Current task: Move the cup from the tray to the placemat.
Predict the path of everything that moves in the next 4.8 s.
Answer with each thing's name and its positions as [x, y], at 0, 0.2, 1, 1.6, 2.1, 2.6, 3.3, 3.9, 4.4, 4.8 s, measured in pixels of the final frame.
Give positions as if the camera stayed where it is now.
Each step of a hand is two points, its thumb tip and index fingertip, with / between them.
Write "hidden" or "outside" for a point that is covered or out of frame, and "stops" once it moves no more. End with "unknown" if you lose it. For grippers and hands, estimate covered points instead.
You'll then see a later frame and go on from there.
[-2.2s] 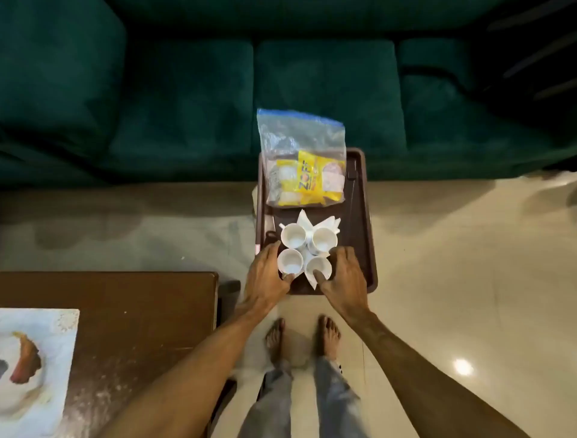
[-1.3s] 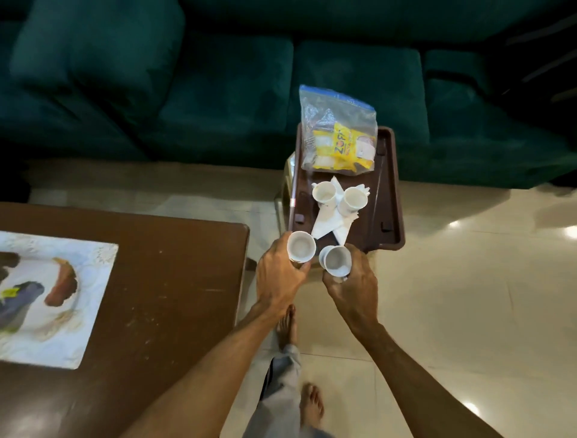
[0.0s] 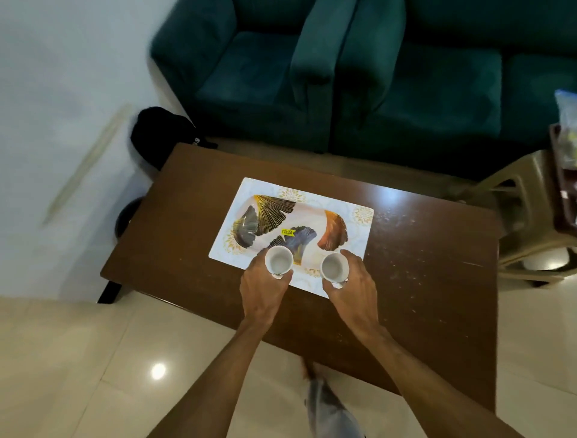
small white cup: [279, 261] [269, 240] [265, 236] [266, 237] stops
small white cup: [334, 268] [314, 246] [299, 249] stops
left hand: [296, 270]/[275, 252] [283, 246]/[265, 232] [274, 243]/[261, 227] [275, 249]/[257, 221] [354, 283]/[340, 250] outside outside outside outside outside
right hand: [320, 280]/[337, 255] [299, 255]/[318, 235] [286, 255]/[303, 236] [282, 253]/[310, 231] [381, 282]/[411, 262] outside outside outside outside outside

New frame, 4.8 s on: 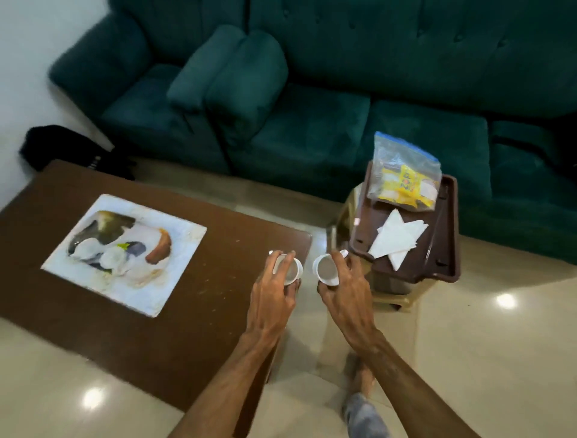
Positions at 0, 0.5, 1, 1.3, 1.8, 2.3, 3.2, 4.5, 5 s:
small white cup: [288, 269] [92, 340] [67, 261] [82, 225] [119, 224] [115, 220] [118, 220] [123, 221] [125, 221]
small white cup: [329, 269] [150, 330] [116, 259] [124, 230] [135, 228] [136, 226] [141, 227] stops
left hand: [298, 282]/[293, 253] [100, 360]/[90, 325] [72, 270]/[66, 247] [81, 234]/[81, 212] [114, 230]/[119, 210] [111, 226]/[103, 208] [115, 224]/[106, 210] [117, 224]/[110, 209] [118, 224]/[111, 209]
right hand: [320, 288]/[328, 256] [136, 364]/[141, 315] [95, 276]/[110, 248] [108, 242]/[120, 215] [123, 234]/[136, 215] [121, 232]/[138, 212] [123, 224]/[144, 220] stops

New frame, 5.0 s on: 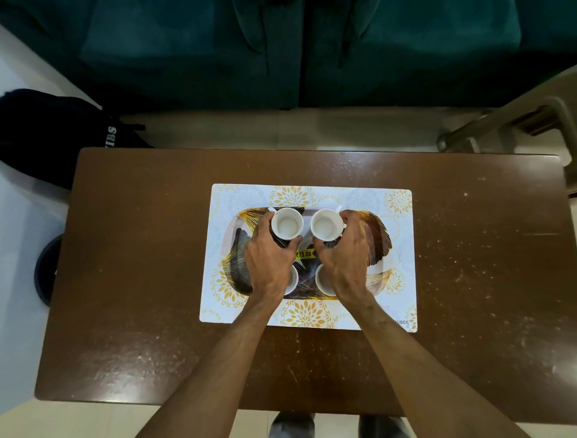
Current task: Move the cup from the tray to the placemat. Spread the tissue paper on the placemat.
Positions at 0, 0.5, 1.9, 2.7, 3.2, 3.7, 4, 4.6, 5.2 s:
left hand: [304, 234]/[272, 213] [305, 245]/[265, 215] [303, 298]/[279, 269] [301, 299]/[276, 269] [313, 310]/[283, 274] outside outside outside outside
right hand: [312, 234]/[340, 215] [311, 242]/[349, 214] [316, 299]/[337, 266] [318, 303]/[342, 263] [378, 297]/[403, 262] outside outside outside outside

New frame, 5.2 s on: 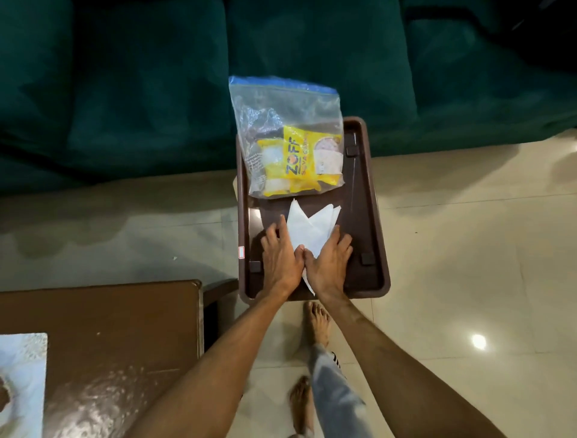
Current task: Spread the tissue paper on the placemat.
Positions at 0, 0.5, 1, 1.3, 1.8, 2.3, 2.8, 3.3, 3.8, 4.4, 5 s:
folded white triangular tissue: [302, 233] [290, 236] [129, 433] outside outside outside outside outside outside outside outside
folded white triangular tissue: [323, 227] [314, 231] [154, 401] outside outside outside outside outside outside [6, 421] [22, 405]
left hand: [300, 244]/[281, 216] [297, 248]/[289, 241] outside/[112, 428] outside outside outside outside outside outside outside outside
right hand: [303, 247]/[338, 229] [303, 249]/[315, 237] [152, 431]/[160, 397] outside outside outside outside outside outside outside/[6, 428] [17, 436]/[14, 406]

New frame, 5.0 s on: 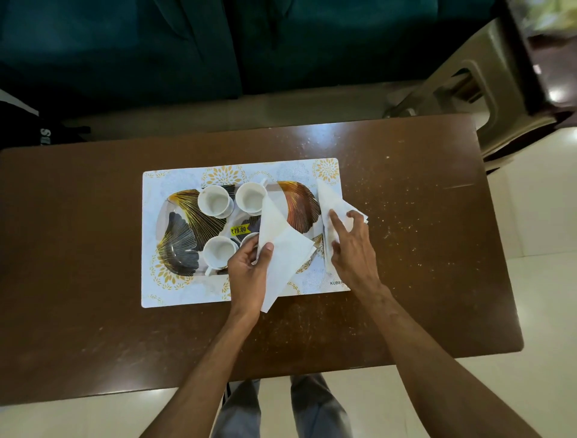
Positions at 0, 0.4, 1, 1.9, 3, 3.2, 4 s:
folded white triangular tissue: [284, 247] [283, 244] [283, 243] [278, 247] [126, 243] [90, 240] [137, 252]
left hand: [270, 244]/[270, 231] [268, 240]/[266, 229] [269, 241]/[267, 229] [266, 245]/[264, 233] [119, 239]/[116, 230] [71, 238]/[99, 251] [134, 266]/[132, 245]
right hand: [339, 241]/[337, 211] [330, 233]/[334, 204] [324, 239]/[333, 211] [324, 240]/[329, 215] [148, 237]/[154, 223] [86, 283]/[99, 252] [149, 276]/[158, 260]

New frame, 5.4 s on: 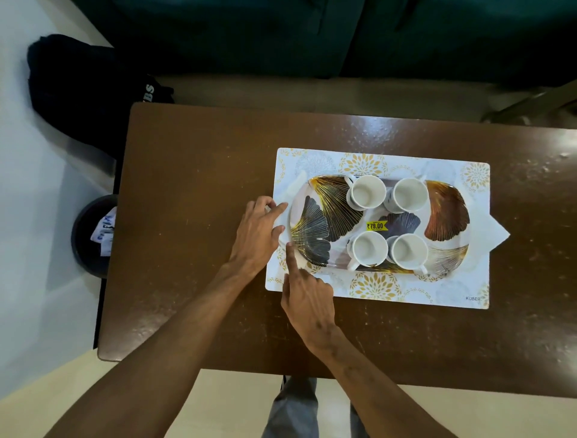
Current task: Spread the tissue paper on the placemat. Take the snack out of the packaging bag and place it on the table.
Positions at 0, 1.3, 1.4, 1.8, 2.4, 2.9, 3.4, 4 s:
left hand: [282, 226]/[283, 200] [270, 214]/[287, 190] [276, 221]/[288, 200] [318, 248]/[324, 222] [454, 296]/[456, 258] outside outside outside
right hand: [282, 281]/[294, 241] [275, 286]/[274, 255] [285, 288]/[281, 259] [361, 269]/[359, 247] [534, 304]/[536, 273] outside outside outside

